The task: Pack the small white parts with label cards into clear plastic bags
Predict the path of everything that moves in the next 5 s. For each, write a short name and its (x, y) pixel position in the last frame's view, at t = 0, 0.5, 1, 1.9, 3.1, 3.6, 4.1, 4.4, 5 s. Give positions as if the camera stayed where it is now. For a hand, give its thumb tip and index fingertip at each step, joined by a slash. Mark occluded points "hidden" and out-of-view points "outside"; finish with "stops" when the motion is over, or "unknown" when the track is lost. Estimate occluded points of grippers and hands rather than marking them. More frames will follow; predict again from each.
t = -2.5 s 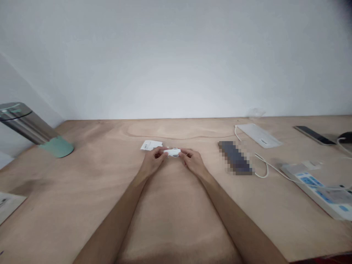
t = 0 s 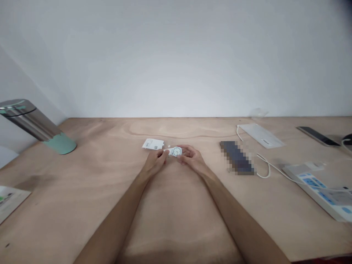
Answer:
left hand: (169, 150)/(165, 161) (174, 158)/(170, 167) (179, 160)/(174, 167) (174, 156)/(169, 167) (172, 151)/(169, 167) (168, 145)/(169, 165) (170, 147)/(167, 153) (170, 147)/(169, 154) (170, 148)/(167, 151)
right hand: (178, 156)/(178, 147) (181, 150)/(179, 146) (181, 150)/(178, 148) (180, 153)/(177, 147) (178, 153)/(176, 148) (179, 153)/(174, 151) stops

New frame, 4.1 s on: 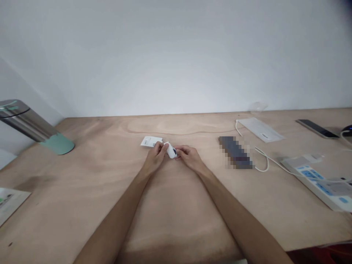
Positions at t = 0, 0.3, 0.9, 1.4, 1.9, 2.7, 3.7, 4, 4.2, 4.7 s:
small white wristwatch: (171, 151) (170, 153) (170, 154) (172, 151) (173, 149) (172, 150) (175, 145) (176, 142) (175, 143) (175, 149)
clear plastic bag with white label card: (152, 142) (152, 142) (152, 142) (152, 142) (152, 142) (152, 142) (156, 143) (162, 147) (162, 149) (160, 147)
left hand: (168, 144)/(165, 150) (167, 144)/(167, 151) (167, 145)/(165, 148) (166, 144)/(164, 150) (166, 144)/(164, 152) (166, 144)/(165, 153) (157, 148)/(156, 138) (163, 155)/(164, 146) (167, 156)/(165, 146) (165, 152)/(158, 136)
right hand: (175, 150)/(171, 149) (174, 152)/(171, 151) (175, 152)/(172, 149) (171, 157)/(171, 148) (174, 152)/(173, 147) (174, 150)/(178, 151) (178, 145)/(179, 145) (180, 145)/(180, 142) (179, 145)/(179, 141) (180, 148)/(176, 146)

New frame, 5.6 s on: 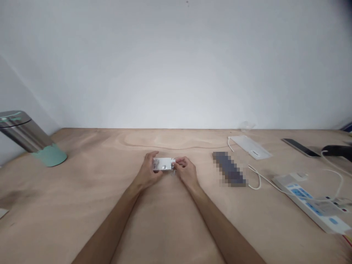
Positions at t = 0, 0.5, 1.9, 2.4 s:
left hand: (163, 170)/(159, 153) (158, 169)/(160, 155) (166, 168)/(171, 163) (167, 170)/(171, 165)
right hand: (174, 162)/(176, 162) (176, 162)/(172, 162) (176, 163)/(175, 154) (185, 162)/(182, 158)

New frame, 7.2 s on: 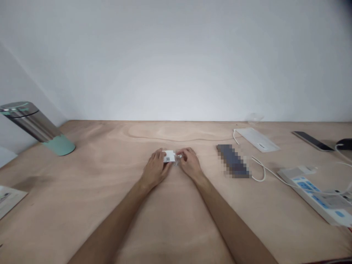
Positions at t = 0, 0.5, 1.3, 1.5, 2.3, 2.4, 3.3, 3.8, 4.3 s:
clear plastic bag with white label card: (169, 156) (166, 158) (166, 159) (165, 159) (164, 159) (163, 160) (164, 161) (162, 161) (156, 159)
left hand: (170, 163)/(168, 154) (170, 164)/(163, 156) (168, 166)/(163, 155) (168, 166)/(163, 155) (165, 165)/(165, 153) (165, 165)/(165, 153) (166, 166)/(167, 155) (163, 166)/(164, 155) (158, 163)/(158, 154)
right hand: (183, 157)/(177, 153) (174, 160)/(173, 154) (174, 161)/(172, 156) (175, 161)/(171, 155) (172, 162)/(171, 155) (172, 163)/(171, 155) (173, 161)/(171, 158) (172, 162)/(172, 158) (175, 162)/(173, 154)

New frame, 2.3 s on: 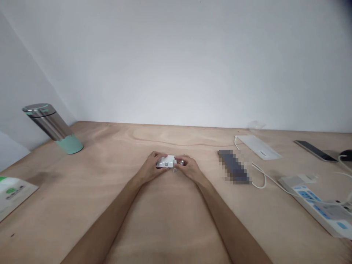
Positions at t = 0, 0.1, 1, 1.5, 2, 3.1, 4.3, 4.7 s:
clear plastic bag with white label card: (167, 161) (166, 162) (167, 163) (165, 163) (159, 160) (158, 155) (152, 156) (152, 156)
left hand: (168, 167)/(168, 156) (168, 167)/(168, 156) (169, 168)/(170, 157) (165, 168)/(167, 158) (161, 165)/(161, 156) (160, 163)/(160, 149) (168, 165)/(171, 163) (166, 163)/(169, 163)
right hand: (174, 164)/(173, 158) (174, 165)/(173, 158) (176, 164)/(174, 161) (175, 165)/(174, 161) (177, 164)/(176, 157) (181, 155)/(180, 156) (182, 154)/(183, 155) (181, 155)/(180, 154)

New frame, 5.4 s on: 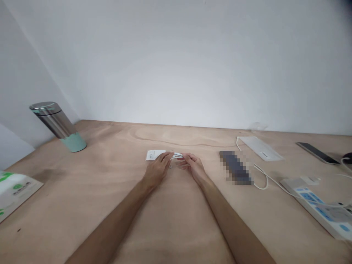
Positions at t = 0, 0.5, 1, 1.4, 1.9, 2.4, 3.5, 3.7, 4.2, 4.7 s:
right hand: (184, 154)/(180, 155) (177, 159)/(176, 159) (179, 158)/(178, 154) (182, 157)/(180, 155) (179, 158)/(176, 157) (178, 159)/(177, 157) (182, 156)/(180, 155) (184, 157)/(181, 155) (180, 159)/(179, 156) (181, 158)/(179, 154)

